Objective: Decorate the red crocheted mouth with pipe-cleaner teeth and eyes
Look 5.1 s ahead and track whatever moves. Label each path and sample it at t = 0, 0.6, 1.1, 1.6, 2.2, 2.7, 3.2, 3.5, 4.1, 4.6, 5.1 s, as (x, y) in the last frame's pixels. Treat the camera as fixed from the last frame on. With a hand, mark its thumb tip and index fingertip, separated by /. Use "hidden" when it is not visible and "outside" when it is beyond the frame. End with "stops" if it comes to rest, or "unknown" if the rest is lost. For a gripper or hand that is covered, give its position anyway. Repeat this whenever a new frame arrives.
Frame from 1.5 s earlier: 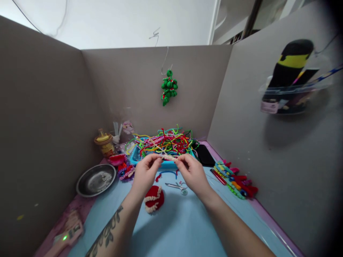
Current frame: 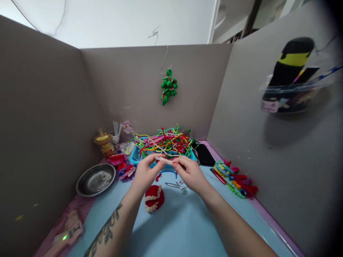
thin translucent rod: (159, 158) (175, 162) (159, 161) (162, 158) (165, 162) (167, 157) (165, 159) stops
left hand: (164, 161)/(165, 158) (160, 157)/(163, 159) (168, 164)/(169, 159) (162, 158)/(167, 166) (162, 160)/(165, 160) (167, 161)/(167, 158) (166, 159)/(166, 162) (162, 159)/(163, 159) (163, 159)/(163, 156) (164, 161)/(164, 160) (161, 158)/(162, 163)
right hand: (174, 164)/(171, 166) (180, 162)/(178, 168) (176, 164)/(173, 167) (178, 161)/(176, 162) (174, 166)/(173, 162) (179, 160)/(177, 165) (178, 161)/(178, 164) (175, 165)/(174, 164) (175, 163)/(174, 165) (178, 160)/(178, 165) (177, 163)/(174, 164)

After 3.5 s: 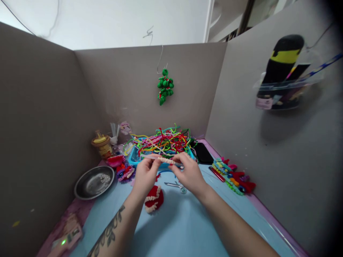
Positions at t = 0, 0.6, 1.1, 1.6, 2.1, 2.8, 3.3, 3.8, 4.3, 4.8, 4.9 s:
left hand: (160, 159)/(161, 159) (161, 159)/(161, 156) (162, 161)/(162, 160) (159, 158)/(160, 163) (161, 159)/(161, 161) (160, 160)/(159, 161) (156, 157)/(158, 165) (156, 156)/(157, 160) (156, 157)/(157, 162) (156, 156)/(155, 164) (158, 157)/(159, 158)
right hand: (173, 164)/(173, 163) (173, 163)/(172, 165) (176, 160)/(176, 164) (175, 163)/(172, 164) (175, 161)/(174, 165) (176, 161)/(175, 165) (174, 162)/(172, 165) (172, 166)/(170, 163) (171, 166)/(171, 168) (170, 167)/(168, 169) (172, 164)/(170, 166)

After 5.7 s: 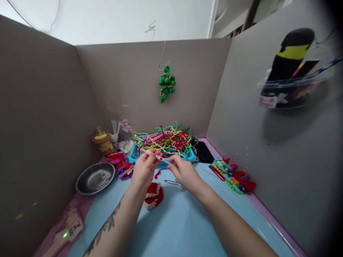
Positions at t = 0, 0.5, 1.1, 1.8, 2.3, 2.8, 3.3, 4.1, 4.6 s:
cream coiled pipe cleaner: (155, 156) (137, 150) (163, 157) (164, 160) (156, 200) stops
thin translucent rod: (165, 161) hidden hidden hidden (184, 182) stops
left hand: (156, 152)/(154, 152) (136, 145)/(135, 148) (167, 162)/(161, 154) (165, 162)/(163, 162) (152, 181)/(153, 180) (148, 187)/(150, 182) (152, 201)/(156, 185) stops
right hand: (169, 166)/(169, 164) (179, 176)/(180, 177) (170, 161)/(170, 161) (166, 163)/(166, 162) (164, 194)/(164, 196) (166, 199)/(164, 201) (165, 201)/(164, 206) (160, 199)/(162, 203) (161, 203)/(159, 204)

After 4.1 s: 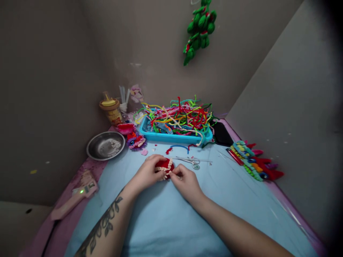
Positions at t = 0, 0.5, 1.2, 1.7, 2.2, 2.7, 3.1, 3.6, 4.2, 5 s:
cream coiled pipe cleaner: (168, 174) (168, 175) (167, 175) (167, 177) (168, 176) (171, 172) (176, 173) (180, 167) (178, 171) (171, 175)
left hand: (164, 172)/(169, 161) (164, 172)/(168, 162) (164, 173)/(168, 163) (164, 173)/(169, 164) (166, 173)/(168, 162) (163, 170)/(167, 160) (163, 171)/(168, 161) (171, 174)/(172, 160) (175, 173)/(177, 172) (163, 163)/(167, 158)
right hand: (172, 174)/(174, 177) (173, 177)/(170, 178) (172, 176)/(172, 178) (171, 175)/(171, 176) (174, 175)/(171, 176) (179, 174)/(175, 172) (182, 167)/(176, 166) (186, 167)/(186, 165) (178, 174)/(174, 170) (178, 175)/(175, 175)

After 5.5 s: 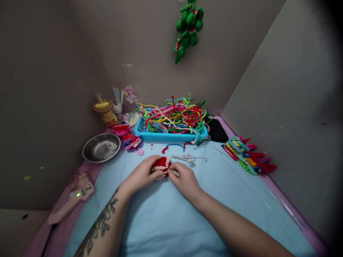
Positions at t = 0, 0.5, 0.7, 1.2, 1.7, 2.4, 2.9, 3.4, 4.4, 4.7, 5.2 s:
cream coiled pipe cleaner: (166, 173) (169, 172) (170, 172) (169, 171) (164, 167) (163, 158) stops
red crocheted mouth: (161, 168) (164, 166) (165, 165) (165, 166) (164, 164) (165, 156) (165, 155) (166, 155) stops
left hand: (163, 172)/(165, 158) (167, 176)/(166, 157) (166, 172)/(167, 157) (164, 180)/(165, 155) (164, 171)/(159, 149) (168, 161)/(153, 149) (170, 162)/(153, 146) (171, 163)/(156, 147) (172, 162)/(159, 147) stops
right hand: (171, 172)/(169, 173) (172, 176)/(168, 172) (173, 176)/(171, 172) (172, 171)/(172, 172) (173, 167)/(174, 167) (172, 162)/(172, 163) (175, 162)/(175, 164) (174, 164)/(173, 164) (178, 163)/(175, 164) stops

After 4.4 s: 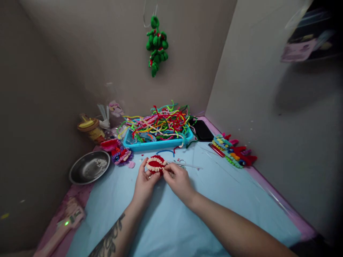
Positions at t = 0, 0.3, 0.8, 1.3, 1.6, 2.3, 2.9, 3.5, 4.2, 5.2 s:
red crocheted mouth: (156, 166) (156, 165) (156, 165) (156, 166) (155, 165) (154, 165) (156, 166) (157, 167) (155, 164) (150, 161)
left hand: (160, 172)/(148, 158) (160, 172)/(148, 158) (161, 172)/(148, 157) (161, 172)/(147, 157) (161, 172)/(147, 156) (159, 171)/(145, 156) (161, 174)/(147, 157) (162, 178)/(148, 158) (159, 172)/(143, 158) (152, 167)/(147, 155)
right hand: (167, 171)/(164, 173) (167, 172)/(164, 174) (168, 172)/(165, 174) (167, 172)/(164, 173) (166, 172)/(161, 172) (164, 171)/(160, 171) (166, 170)/(162, 170) (167, 169)/(163, 170) (164, 175)/(157, 168) (168, 171)/(166, 169)

